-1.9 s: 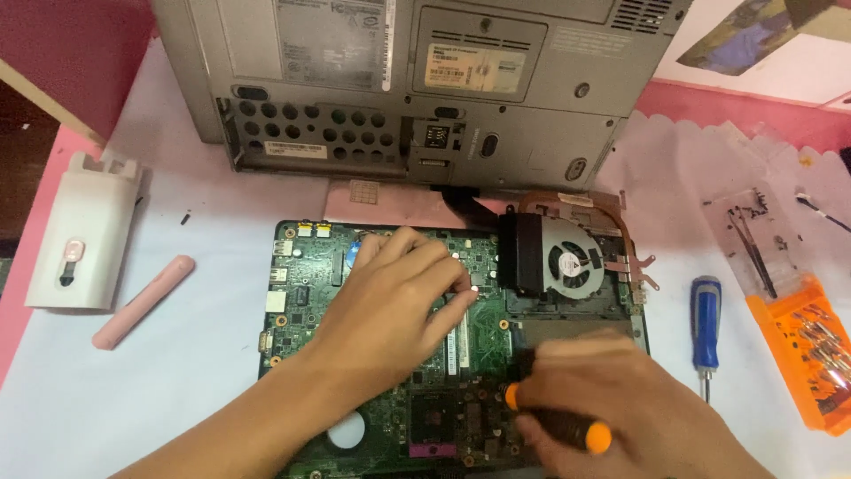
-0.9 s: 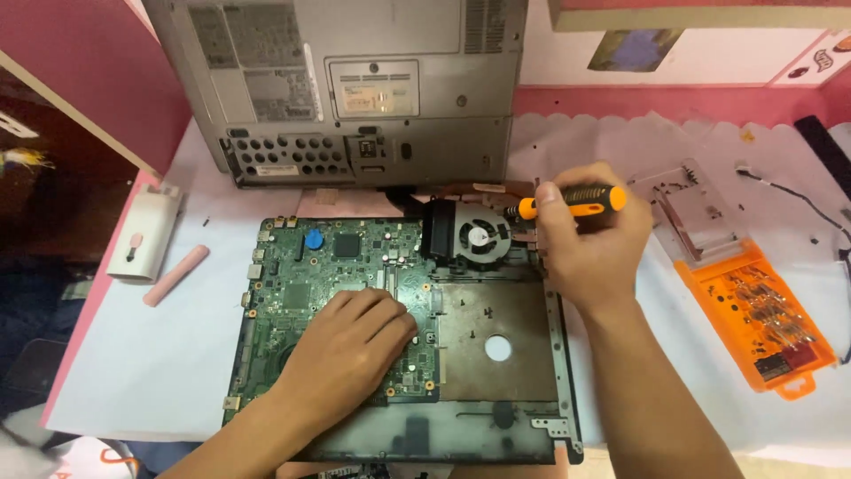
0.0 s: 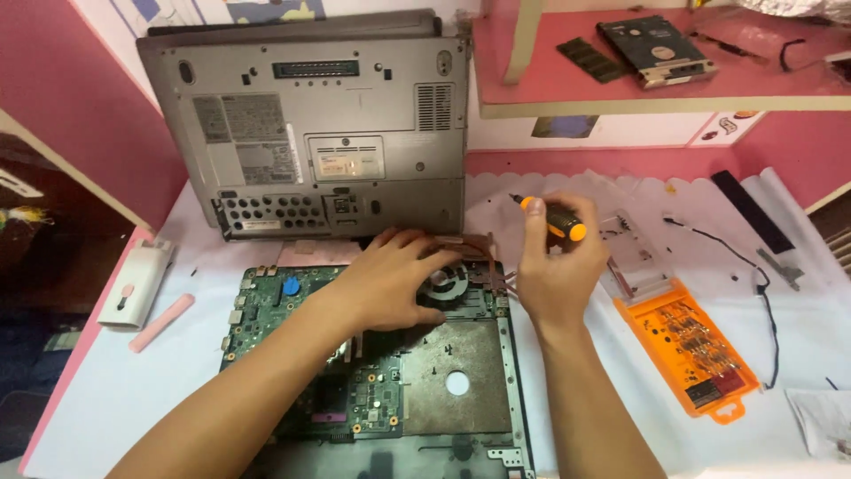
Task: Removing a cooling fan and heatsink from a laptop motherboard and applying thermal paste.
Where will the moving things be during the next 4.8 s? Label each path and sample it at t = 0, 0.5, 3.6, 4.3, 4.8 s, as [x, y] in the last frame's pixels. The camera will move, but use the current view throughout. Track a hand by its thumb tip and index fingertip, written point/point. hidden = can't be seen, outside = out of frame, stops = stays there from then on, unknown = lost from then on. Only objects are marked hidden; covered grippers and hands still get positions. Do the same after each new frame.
orange and black screwdriver: [552, 217] [568, 227] [506, 231] stops
cooling fan with copper heatsink: [444, 277] [412, 268] [115, 391] [101, 403] [101, 403]
white plastic cleaning brush: [136, 285] [136, 285] [136, 285] [136, 285] [134, 254]
left hand: [447, 320]/[458, 254] [412, 318]/[421, 244] [137, 416]/[134, 453] [75, 368]/[69, 338] [146, 270]/[121, 273]
right hand: [538, 196]/[542, 196] [558, 209]/[566, 208] [481, 245]/[491, 218] unknown

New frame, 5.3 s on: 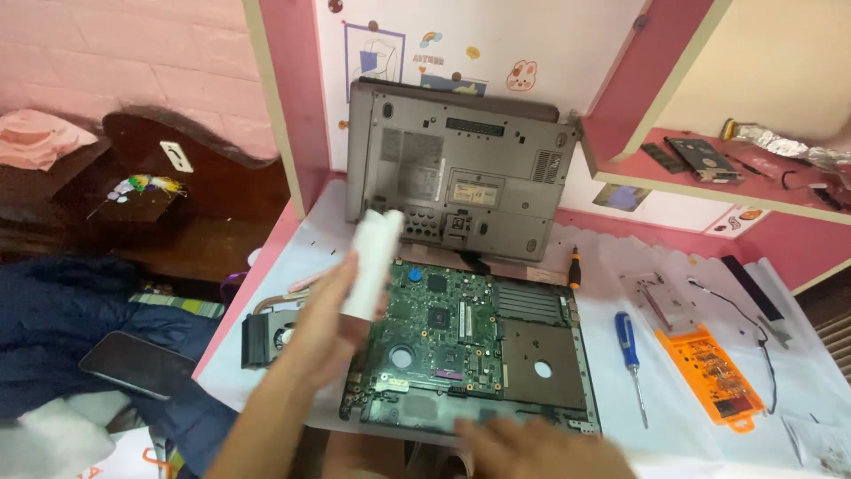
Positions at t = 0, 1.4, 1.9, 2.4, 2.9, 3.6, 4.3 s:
cooling fan with copper heatsink: [277, 334] [277, 334] [285, 331] [286, 320] [286, 320] [293, 319] [296, 320]
white plastic cleaning brush: [372, 263] [449, 297] [397, 336] [409, 278] [403, 281] [372, 356] [387, 360]
left hand: [354, 255]/[376, 264] [412, 345]/[404, 301] [304, 355]/[283, 309] [306, 336]/[276, 299] [293, 346]/[282, 300] [299, 345]/[283, 307] [301, 345]/[283, 312]
right hand: outside/[464, 426] [420, 307]/[432, 301] [383, 368]/[387, 345] [397, 310]/[395, 288] [386, 309]/[394, 297] [358, 391]/[348, 371] [377, 396]/[364, 371]

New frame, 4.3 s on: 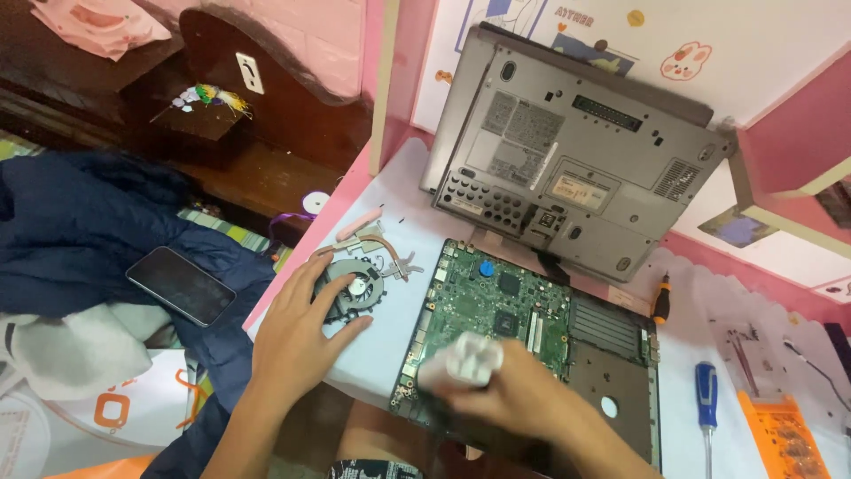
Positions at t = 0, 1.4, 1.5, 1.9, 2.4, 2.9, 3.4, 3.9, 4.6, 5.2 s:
cooling fan with copper heatsink: [355, 283] [361, 262] [335, 263] stops
white plastic cleaning brush: [460, 363] [520, 290] [502, 296] [483, 279] [460, 292] [478, 246] [487, 216] [501, 214] [502, 224] [517, 263]
left hand: [365, 320]/[350, 279] [414, 255]/[397, 248] [441, 226]/[431, 216] [465, 173]/[459, 179] [437, 168]/[431, 182] [438, 172]/[431, 177] [438, 174]/[433, 180] [441, 180]/[436, 184] [457, 210]/[454, 213] [460, 240]/[455, 241]
right hand: [444, 401]/[433, 369] [498, 320]/[515, 312] [472, 330]/[473, 306] [464, 308]/[458, 280] [436, 319]/[433, 299] [451, 272]/[460, 243] [463, 245]/[477, 219] [472, 238]/[492, 215] [478, 244]/[492, 223] [491, 285]/[508, 261]

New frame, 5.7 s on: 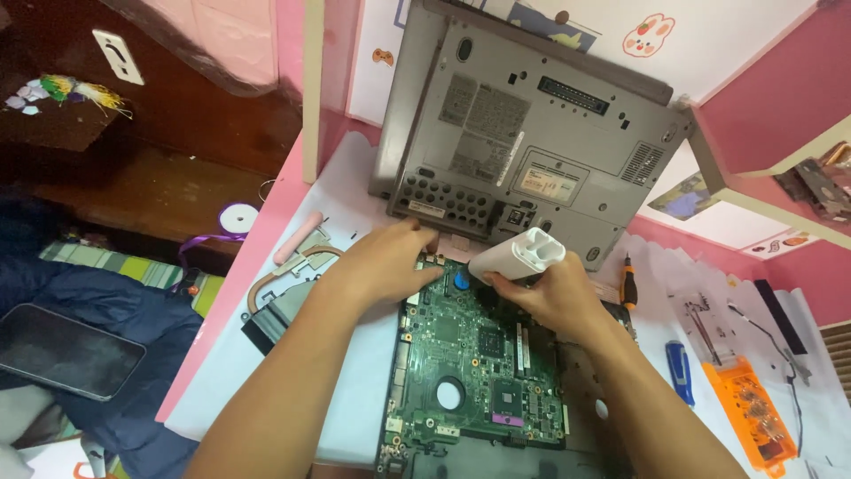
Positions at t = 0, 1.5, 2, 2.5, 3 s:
white plastic cleaning brush: [516, 255] [532, 275] [519, 390] [539, 354] [552, 314]
right hand: [491, 281]/[511, 251] [508, 308]/[512, 273] [503, 427]/[499, 396] [518, 392]/[505, 363] [522, 340]/[529, 316]

